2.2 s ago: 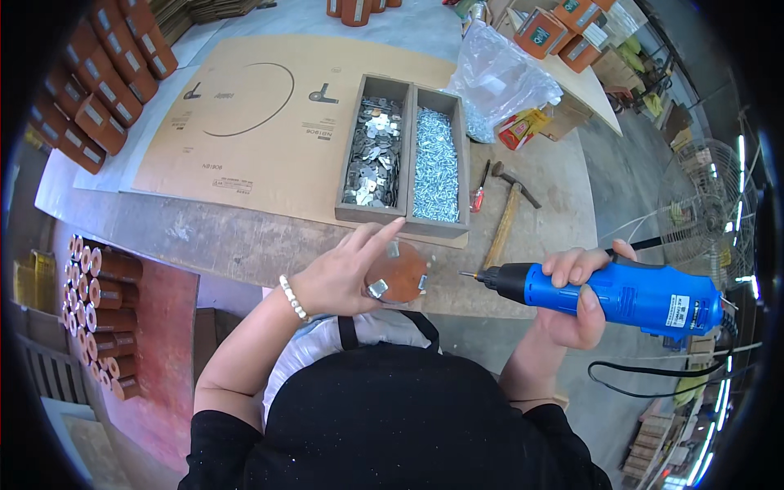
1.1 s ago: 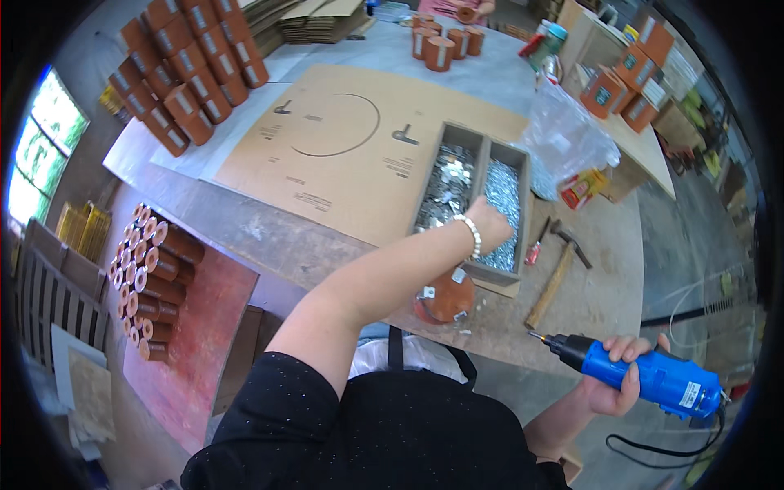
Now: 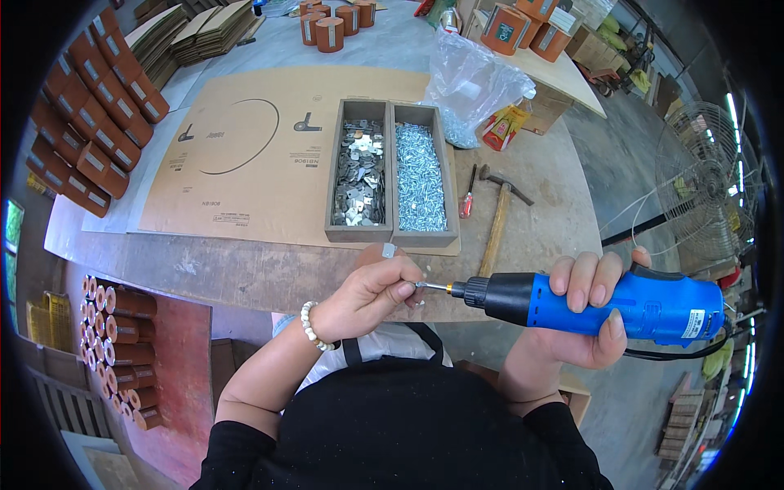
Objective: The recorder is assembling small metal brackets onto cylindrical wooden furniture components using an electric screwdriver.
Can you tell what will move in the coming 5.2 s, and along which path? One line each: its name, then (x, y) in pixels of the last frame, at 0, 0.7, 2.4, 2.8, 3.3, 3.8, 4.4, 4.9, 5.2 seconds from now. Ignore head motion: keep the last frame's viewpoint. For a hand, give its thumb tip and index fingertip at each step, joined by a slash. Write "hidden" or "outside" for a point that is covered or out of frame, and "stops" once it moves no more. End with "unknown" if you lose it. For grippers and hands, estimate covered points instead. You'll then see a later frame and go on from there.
blue electric screwdriver: (600, 304) (594, 318) (605, 311) (602, 309) (595, 306) (587, 299) (577, 292) stops
small silver screw: (420, 284) (419, 306) (438, 275) (438, 274) (430, 277) (425, 277) (419, 276) stops
small metal bracket: hidden hidden hidden hidden hidden (398, 281) (387, 289) (378, 296) (380, 299)
left hand: (410, 287)/(418, 292) (412, 306)/(405, 315) (352, 199)/(356, 185) (368, 199)/(378, 190) (400, 288)/(399, 274) (401, 302)/(396, 268) (372, 303)/(372, 286) (377, 303)/(374, 285) (378, 316)/(379, 288)
right hand: (616, 325)/(645, 236) (589, 361)/(654, 257) (614, 334)/(655, 254) (616, 334)/(656, 253) (606, 327)/(643, 244) unknown

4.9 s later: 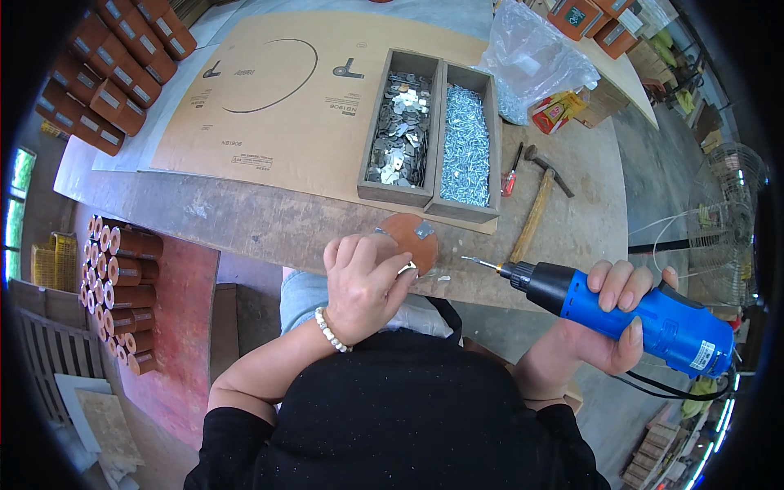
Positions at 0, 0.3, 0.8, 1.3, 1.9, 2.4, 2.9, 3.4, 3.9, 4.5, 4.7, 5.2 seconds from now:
blue electric screwdriver: (625, 311) (622, 309) (609, 309) (581, 318) (566, 317) (553, 322) (526, 315) (516, 302) (499, 285) (477, 265) (475, 265) (613, 229)
brown wooden cylinder with brackets: (407, 245) (407, 244) (409, 244) (411, 244) (415, 244) (414, 244) (418, 245) (424, 244) (426, 243) (428, 243) (428, 243) (415, 247)
small silver screw: (467, 257) (462, 257) (430, 269) (408, 270) (405, 273) (396, 276) (387, 278) (378, 280) (370, 281) hidden hidden hidden
small metal bracket: (407, 267) (408, 271) (410, 274) (412, 274) (414, 274) (413, 273) (414, 274) (418, 275) (421, 275) (421, 274) (421, 275) (413, 272)
left hand: (404, 274)/(406, 256) (403, 288)/(410, 259) (405, 285)/(405, 266) (409, 284)/(405, 268) (409, 285)/(408, 266) (409, 284)/(407, 266) (410, 285)/(407, 265) (413, 286)/(411, 265) (412, 285)/(410, 265) (413, 287)/(413, 264) (412, 286)/(411, 265) (410, 288)/(392, 240)
right hand: (636, 337)/(677, 261) (633, 333)/(674, 256) (606, 333)/(656, 245) (533, 333)/(610, 236) (505, 325)/(582, 239) (474, 328)/(552, 242) (441, 323)/(508, 226) (457, 304)/(513, 220) (453, 301)/(509, 206) (433, 282)/(479, 195) (429, 280)/(476, 191) (615, 214)/(623, 188)

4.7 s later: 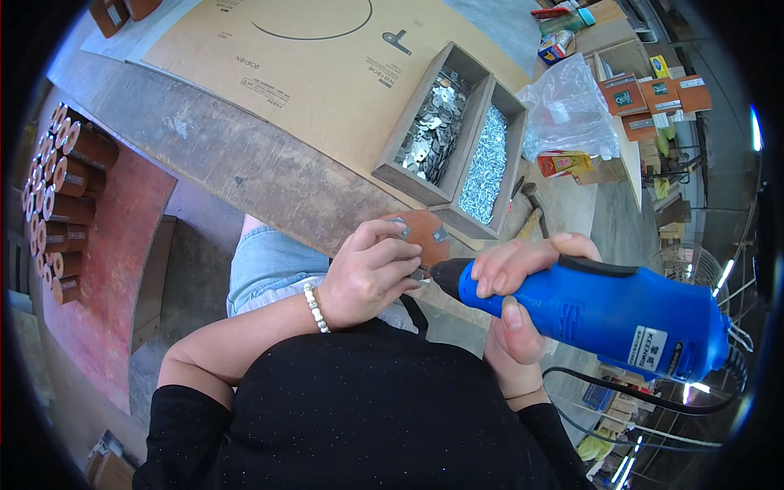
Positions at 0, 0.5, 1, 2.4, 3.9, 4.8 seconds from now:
blue electric screwdriver: (581, 306) (595, 285) (542, 267) (580, 254) stops
red-handled manual screwdriver: (513, 204) (513, 204) (513, 204) (570, 291) (493, 278) (511, 277)
small metal bracket: (420, 274) (416, 270) (412, 272) stops
left hand: (405, 282)/(416, 262) (405, 284)/(408, 233) (400, 287)/(416, 264) (391, 275)/(409, 251) stops
right hand: (503, 301)/(564, 236) (600, 273)/(608, 254) (534, 257)/(539, 259) (581, 286)/(593, 260) (495, 276)/(517, 236) (490, 294)/(481, 273)

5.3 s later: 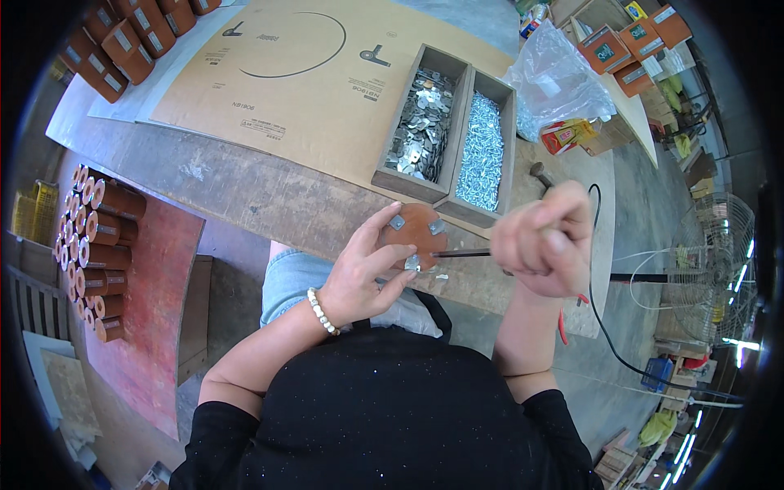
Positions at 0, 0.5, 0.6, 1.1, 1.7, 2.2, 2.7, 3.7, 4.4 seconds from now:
red-handled manual screwdriver: (502, 252) (503, 262) (496, 262) (515, 263) (479, 262) (448, 250) (444, 247) (532, 267) (513, 252)
small metal bracket: (413, 262) (407, 260) (405, 260) (404, 261) (407, 265) (408, 266) (410, 266) (400, 270) (383, 236)
left hand: (408, 273)/(411, 249) (407, 271)/(407, 251) (405, 271)/(406, 252) (412, 275)/(398, 238) (405, 275)/(397, 257) (407, 276)/(400, 245) (414, 277)/(401, 235) (410, 276)/(403, 248) (403, 264)/(399, 195)
right hand: (550, 242)/(538, 221) (551, 248)/(541, 229) (543, 246)/(535, 227) (566, 249)/(562, 231) (507, 246)/(503, 228) (476, 214)/(459, 209) (465, 255)/(448, 263) (605, 268)/(589, 267) (581, 213)/(560, 205)

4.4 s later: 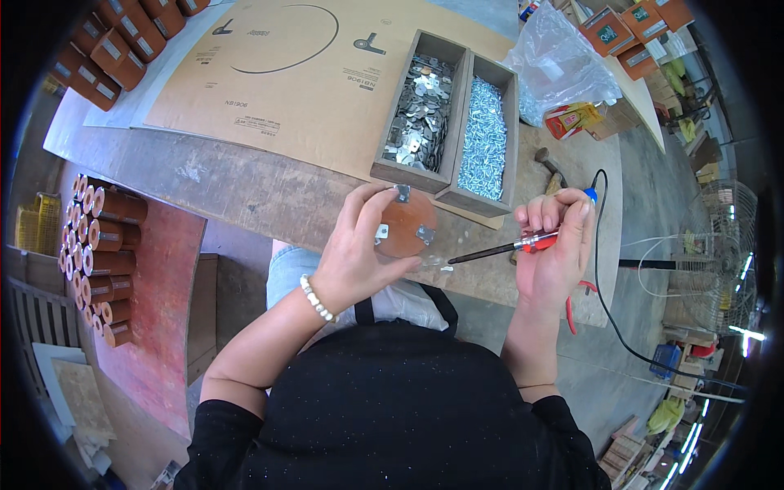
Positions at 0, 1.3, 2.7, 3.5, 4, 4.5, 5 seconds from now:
red-handled manual screwdriver: (517, 245) (475, 265) (449, 243) (444, 246) (472, 248) (475, 236) (476, 251)
left hand: (404, 259)/(396, 188) (415, 271)/(415, 240) (417, 270)/(411, 251) (421, 270)/(408, 253) (417, 270)/(408, 254) (415, 266)/(411, 251) (418, 267)/(412, 247)
right hand: (588, 202)/(565, 194) (477, 265)/(482, 237) (513, 271)/(509, 263) (472, 262)/(480, 263) (487, 283)/(488, 271) (468, 255)/(476, 257) (485, 225)/(483, 205)

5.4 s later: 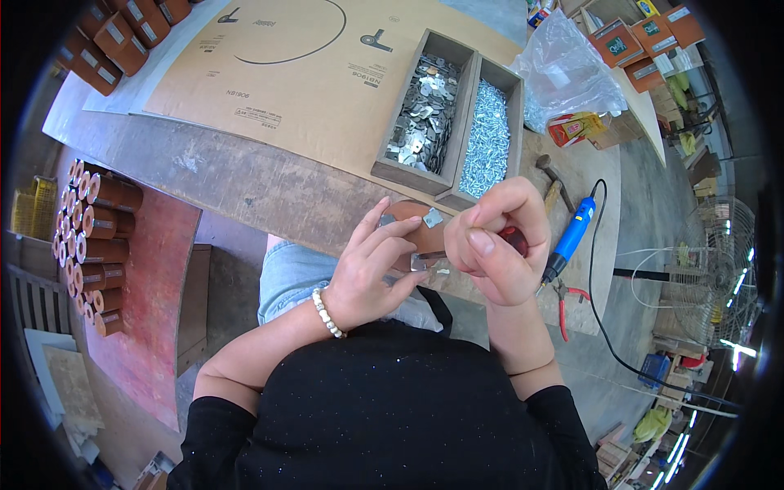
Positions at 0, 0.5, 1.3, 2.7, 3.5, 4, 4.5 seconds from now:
brown wooden cylinder with brackets: (412, 234) (412, 235) (394, 234) (400, 231) stops
red-handled manual screwdriver: (480, 246) (484, 246) (515, 264) (465, 270) (425, 278) (418, 255) (427, 235)
small metal bracket: (387, 220) (385, 221) (403, 208) (419, 215) stops
left hand: (417, 268)/(412, 250) (418, 269)/(410, 225) (394, 269)/(380, 167) (402, 270)/(397, 242) (397, 269)/(392, 238) (400, 272)/(393, 240) (406, 274)/(399, 242)
right hand: (475, 235)/(477, 216) (483, 231)/(488, 211) (560, 246)/(568, 229) (470, 283)/(484, 265) (447, 276)/(441, 265) (460, 253)/(457, 219) (465, 239)/(451, 218)

